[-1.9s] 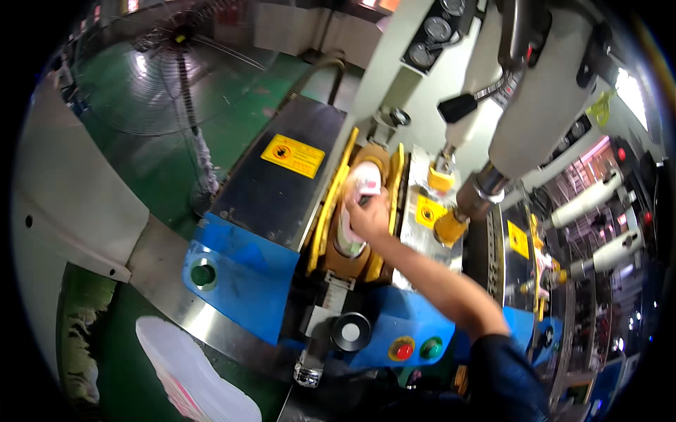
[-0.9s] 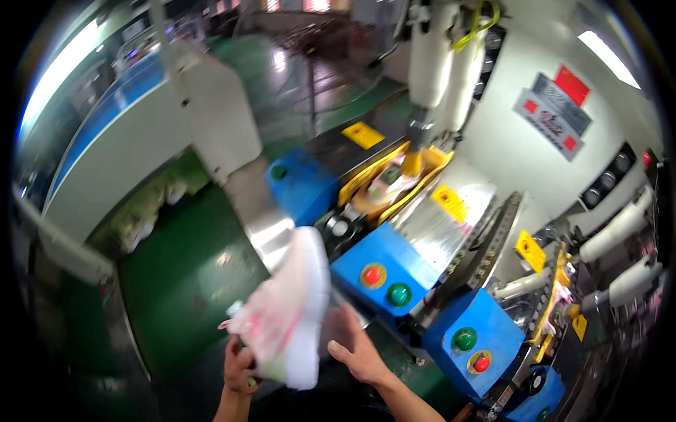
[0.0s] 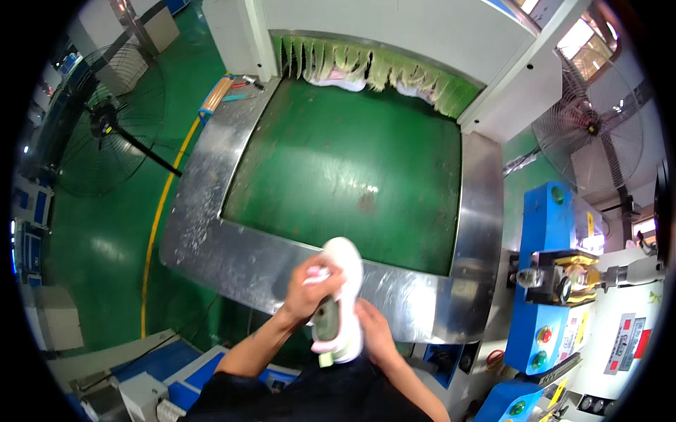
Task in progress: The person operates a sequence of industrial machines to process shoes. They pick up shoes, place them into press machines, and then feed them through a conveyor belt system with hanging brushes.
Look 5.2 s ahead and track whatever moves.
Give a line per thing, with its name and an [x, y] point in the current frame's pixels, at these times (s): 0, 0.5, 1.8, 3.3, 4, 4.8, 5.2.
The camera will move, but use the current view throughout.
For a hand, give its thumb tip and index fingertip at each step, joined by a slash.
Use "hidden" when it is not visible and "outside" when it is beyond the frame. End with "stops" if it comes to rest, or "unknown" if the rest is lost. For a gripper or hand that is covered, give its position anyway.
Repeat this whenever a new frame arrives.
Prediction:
pink and white sneaker: [335, 303] [287, 275] hidden hidden hidden hidden [298, 273]
pink and white sneaker: [547, 413] [547, 413] [547, 413] outside [395, 352] [419, 347] [409, 351]
pink and white sneaker: [335, 79] [335, 79] [463, 273] outside [521, 409] [527, 417] [527, 417]
left hand: [336, 279]/[333, 277] [300, 227]/[293, 210] [421, 261]/[429, 224] outside/[529, 411] [375, 344]/[372, 337] [411, 339]/[411, 335] [400, 354]/[393, 328]
right hand: [358, 308]/[354, 301] [352, 186]/[359, 184] [436, 316]/[457, 300] outside [519, 407]/[521, 413] [503, 360]/[517, 355] [421, 378]/[427, 369]

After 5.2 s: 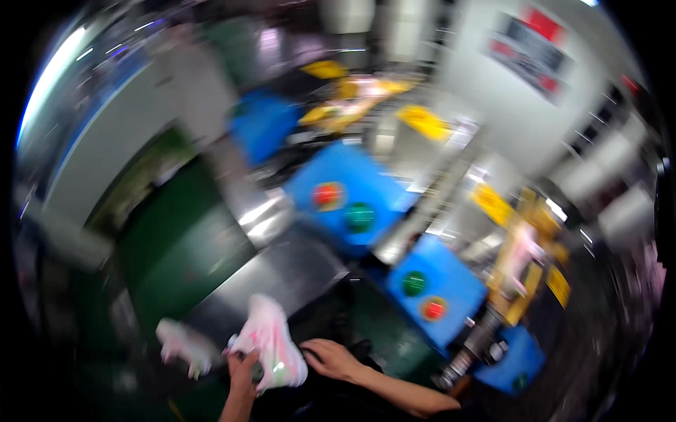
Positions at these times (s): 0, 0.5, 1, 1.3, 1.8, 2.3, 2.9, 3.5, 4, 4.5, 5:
pink and white sneaker: [188, 346] [188, 346] [182, 348] [192, 302] outside outside outside outside hidden hidden hidden
pink and white sneaker: [268, 344] [235, 326] [225, 322] [224, 325] outside hidden hidden hidden hidden hidden hidden
pink and white sneaker: hidden hidden hidden hidden hidden hidden hidden hidden hidden [130, 188] [180, 169]
left hand: [257, 352]/[243, 337] [235, 355]/[209, 350] [181, 353]/[174, 346] [184, 318]/[184, 297] outside outside unknown
right hand: [306, 356]/[303, 345] [278, 347]/[286, 320] [221, 333]/[232, 327] [216, 351]/[237, 331] outside unknown

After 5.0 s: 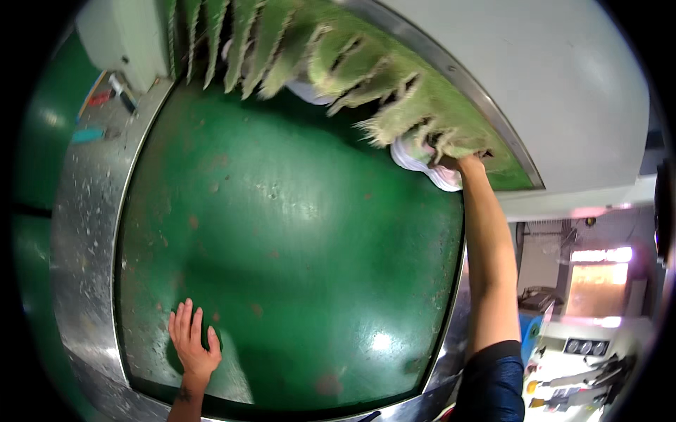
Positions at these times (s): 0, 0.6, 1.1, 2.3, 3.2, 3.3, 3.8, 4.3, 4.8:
pink and white sneaker: [527, 362] [527, 362] [527, 362] [528, 347] [435, 404] [433, 403] outside outside outside
pink and white sneaker: [428, 164] outside outside [531, 386] [537, 354] stops
left hand: [204, 331]/[193, 310] [310, 381]/[296, 369] outside [511, 340]/[506, 325] outside/[403, 400] outside/[404, 395] outside/[387, 416] outside/[234, 419] [248, 320]/[225, 298]
right hand: [424, 165]/[434, 138] outside outside [517, 390]/[511, 385] [520, 363]/[522, 357] [503, 395]/[522, 386] outside outside [317, 256]/[319, 241]

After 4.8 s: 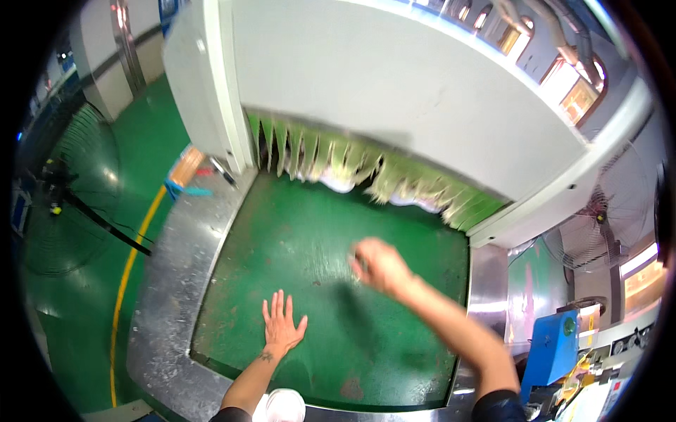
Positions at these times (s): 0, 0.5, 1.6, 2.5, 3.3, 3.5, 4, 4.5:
pink and white sneaker: [327, 177] [336, 166] hidden hidden outside outside hidden hidden
right hand: [358, 262]/[361, 253] [342, 188]/[366, 180] unknown

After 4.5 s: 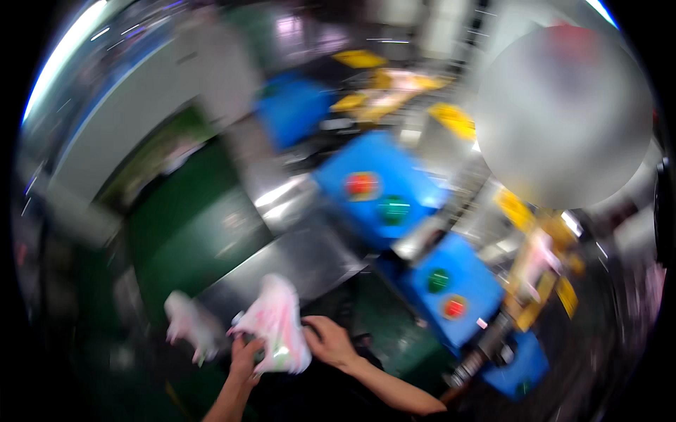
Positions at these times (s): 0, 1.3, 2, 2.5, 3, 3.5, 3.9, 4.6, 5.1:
pink and white sneaker: [193, 327] [235, 304] outside outside hidden hidden hidden hidden hidden
pink and white sneaker: [271, 327] [258, 389] outside hidden hidden hidden hidden hidden hidden
pink and white sneaker: [190, 154] [190, 154] [190, 154] [190, 154] [190, 154] [190, 154] [191, 184] [187, 262] [334, 252]
left hand: [264, 341]/[257, 323] [216, 314]/[224, 293] outside outside [221, 292]/[223, 281] [186, 285]/[177, 278] [186, 287]/[176, 280] [185, 288]/[214, 264] [317, 187]/[316, 173]
right hand: [307, 331]/[308, 318] [249, 382]/[287, 372] outside outside [188, 335]/[188, 326] [198, 173]/[187, 161] [206, 181]/[197, 169] [202, 313]/[220, 272] [328, 296]/[361, 269]

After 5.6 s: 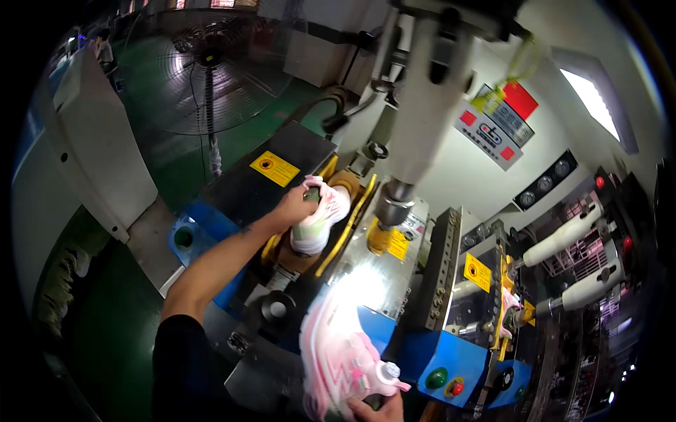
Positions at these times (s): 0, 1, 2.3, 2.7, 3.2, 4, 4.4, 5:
pink and white sneaker: [319, 216] [239, 376] outside outside outside outside hidden hidden
pink and white sneaker: [343, 359] [325, 222] [322, 203] stops
pink and white sneaker: hidden hidden [63, 316] [63, 316] [63, 316] outside outside [492, 399]
left hand: [314, 209]/[315, 197] [231, 406]/[217, 393] outside outside [143, 409]/[130, 405] [142, 402]/[132, 394] outside/[221, 413] [473, 370]/[462, 342]
right hand: [348, 402]/[363, 379] [319, 214]/[349, 211] outside/[305, 418] outside [74, 312]/[65, 301] outside/[240, 411] outside outside/[490, 403]

